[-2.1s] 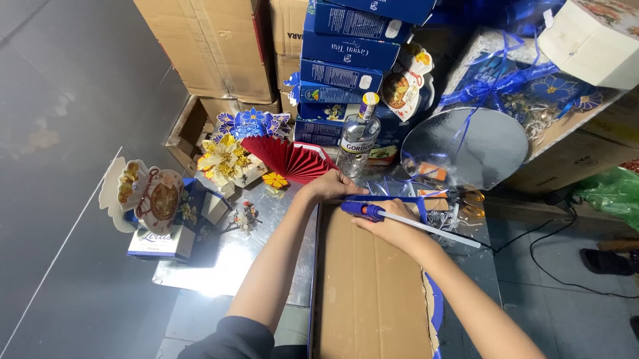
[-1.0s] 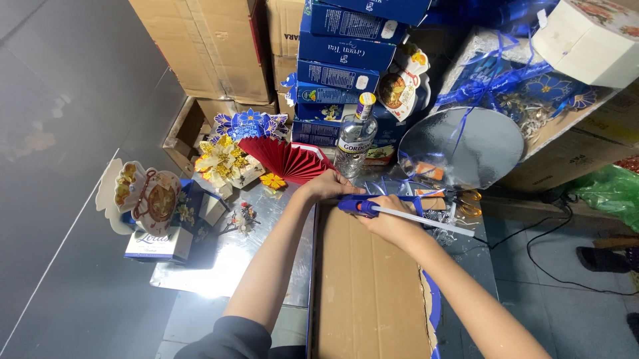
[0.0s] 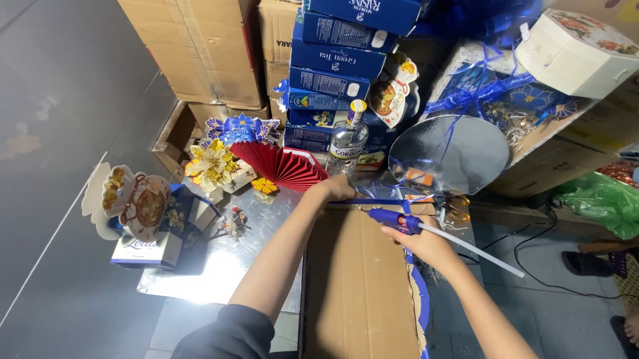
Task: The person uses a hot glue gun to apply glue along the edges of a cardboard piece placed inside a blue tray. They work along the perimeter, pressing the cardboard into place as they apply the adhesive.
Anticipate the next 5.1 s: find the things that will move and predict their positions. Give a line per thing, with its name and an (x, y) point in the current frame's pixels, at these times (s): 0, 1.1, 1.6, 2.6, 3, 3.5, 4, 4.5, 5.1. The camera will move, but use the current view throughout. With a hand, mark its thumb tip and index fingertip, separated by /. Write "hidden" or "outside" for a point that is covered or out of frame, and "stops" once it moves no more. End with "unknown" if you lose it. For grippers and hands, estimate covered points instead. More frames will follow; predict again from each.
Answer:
blue hot glue gun: (397, 220) (388, 213) (384, 214) (398, 208) (417, 206) (417, 215) (420, 216) (419, 219) (425, 219)
left hand: (361, 196)/(354, 195) (366, 199)/(364, 196) (365, 199)/(363, 197) (363, 189)/(362, 189) (378, 201)/(373, 193) (383, 216)/(378, 213) (379, 224)/(379, 229) (389, 232)/(389, 227) (229, 254)/(228, 255)
right hand: (385, 231)/(391, 234) (367, 219)/(384, 225) (364, 223)/(380, 222) (378, 222)/(379, 223) (397, 211)/(395, 222) (390, 221)/(388, 229) (395, 228)/(392, 228) (393, 227)/(393, 228) (399, 228)/(401, 232)

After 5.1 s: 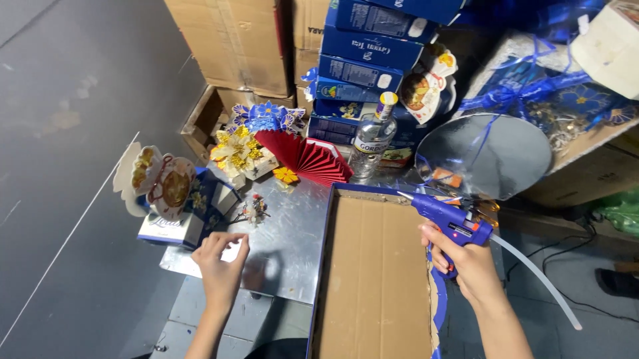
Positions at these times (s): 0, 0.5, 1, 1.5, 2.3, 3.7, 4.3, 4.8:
blue hot glue gun: (453, 221) (447, 219) (446, 220) (469, 221) (453, 231) (418, 207) (426, 208) (442, 211)
left hand: (249, 239)/(247, 240) (216, 265)/(221, 260) (192, 265)/(192, 259) (351, 180)/(350, 179) (399, 179)/(390, 192) (402, 186)/(397, 195) (405, 184)/(390, 199) (398, 187)/(387, 196)
right hand: (424, 228)/(425, 232) (417, 227)/(419, 231) (417, 227)/(418, 233) (441, 223)/(437, 225) (433, 231)/(437, 251) (405, 214)/(417, 227) (415, 216)/(428, 234) (429, 216)/(445, 235)

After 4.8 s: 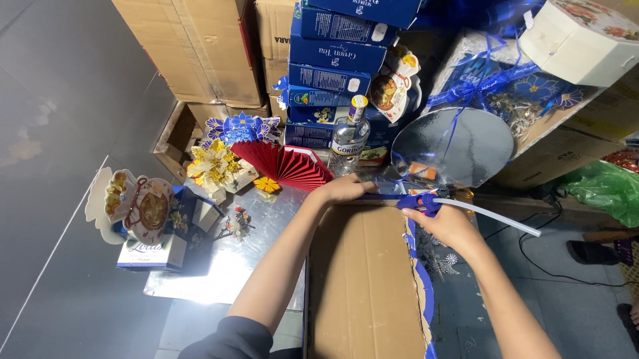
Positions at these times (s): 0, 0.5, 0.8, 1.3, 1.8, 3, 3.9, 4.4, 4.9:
blue hot glue gun: (419, 204) (421, 205) (417, 205) (401, 202) (401, 202) (397, 204) (369, 203) (360, 207) (418, 202)
left hand: (376, 185)/(366, 195) (381, 187)/(371, 195) (382, 186)/(374, 195) (378, 179)/(374, 192) (379, 175)/(378, 192) (386, 175)/(371, 187) (378, 171)/(375, 189) (380, 191)/(373, 194) (379, 192)/(374, 193)
right hand: (408, 210)/(424, 227) (410, 202)/(424, 210) (405, 210)/(418, 211) (392, 209)/(402, 218) (391, 207)/(404, 223) (385, 202)/(398, 214) (352, 211)/(366, 220) (343, 214)/(361, 221) (407, 207)/(421, 214)

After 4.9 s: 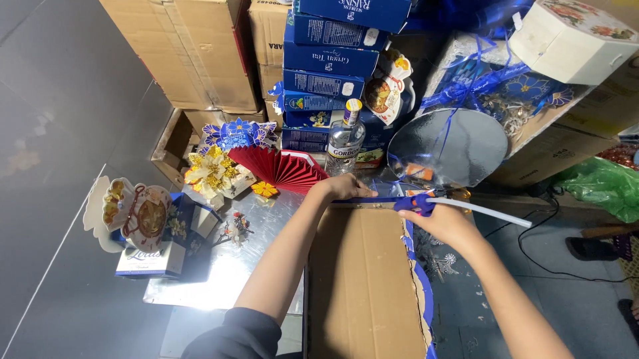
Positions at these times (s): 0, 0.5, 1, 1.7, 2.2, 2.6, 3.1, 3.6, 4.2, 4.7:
blue hot glue gun: (414, 204) (401, 203) (405, 205) (404, 204) (374, 204) (399, 202) (340, 215) (366, 210) (419, 206) (416, 207)
right hand: (404, 209)/(418, 216) (392, 213)/(407, 227) (392, 213)/(409, 228) (393, 209)/(409, 224) (363, 214)/(376, 225) (388, 212)/(403, 223) (334, 226)/(341, 225) (351, 220)/(365, 220) (411, 224)/(426, 215) (401, 217)/(423, 214)

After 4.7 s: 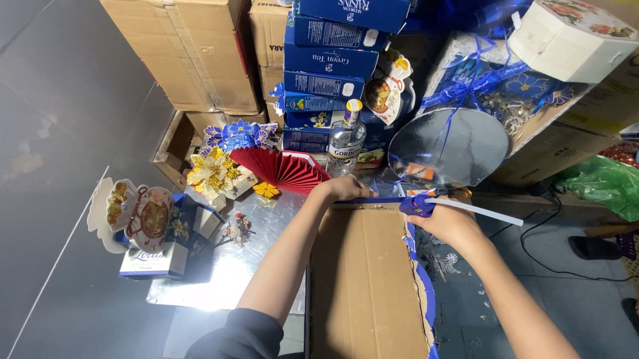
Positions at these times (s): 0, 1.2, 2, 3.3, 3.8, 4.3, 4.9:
blue hot glue gun: (417, 205) (420, 213) (538, 302) (544, 290) (506, 271) (467, 200) (490, 217)
blue tray with cardboard lining: (367, 289) (366, 289) (370, 287) (381, 300) (377, 293) (369, 287) (366, 286)
left hand: (379, 195)/(373, 197) (376, 195)/(372, 197) (371, 200)/(366, 203) (285, 231)/(278, 213) (305, 212)/(299, 230) (276, 223)/(294, 223) (269, 257)/(269, 259)
right hand: (402, 216)/(424, 213) (409, 225)/(426, 220) (516, 297)/(514, 310) (522, 281)/(524, 283) (483, 270)/(489, 279) (446, 201)/(447, 193) (468, 218)/(475, 226)

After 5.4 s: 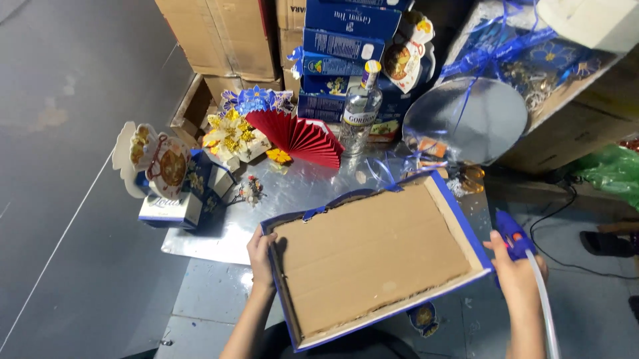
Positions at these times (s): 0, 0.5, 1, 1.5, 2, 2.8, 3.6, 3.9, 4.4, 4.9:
blue hot glue gun: (513, 237) (463, 188) (429, 178) (435, 171) (428, 172) (346, 207) (343, 210) (342, 211) (339, 214) (337, 214)
blue tray with cardboard lining: (371, 259) (351, 266) (369, 271) (374, 257) (370, 260) (367, 267) (365, 271) stops
left hand: (273, 236)/(276, 236) (261, 295)/(256, 275) (257, 279)/(283, 303) (383, 157)/(387, 161) (367, 185)/(368, 189) (361, 191)/(361, 191) (355, 196)/(357, 194) stops
right hand: (497, 234)/(490, 248) (447, 193)/(455, 188) (414, 184)/(414, 175) (414, 172)/(422, 166) (416, 180)/(418, 179) (364, 224)/(356, 209) (364, 215)/(357, 213) (365, 214)/(357, 214) (357, 228)/(356, 220) (354, 232)/(355, 218)

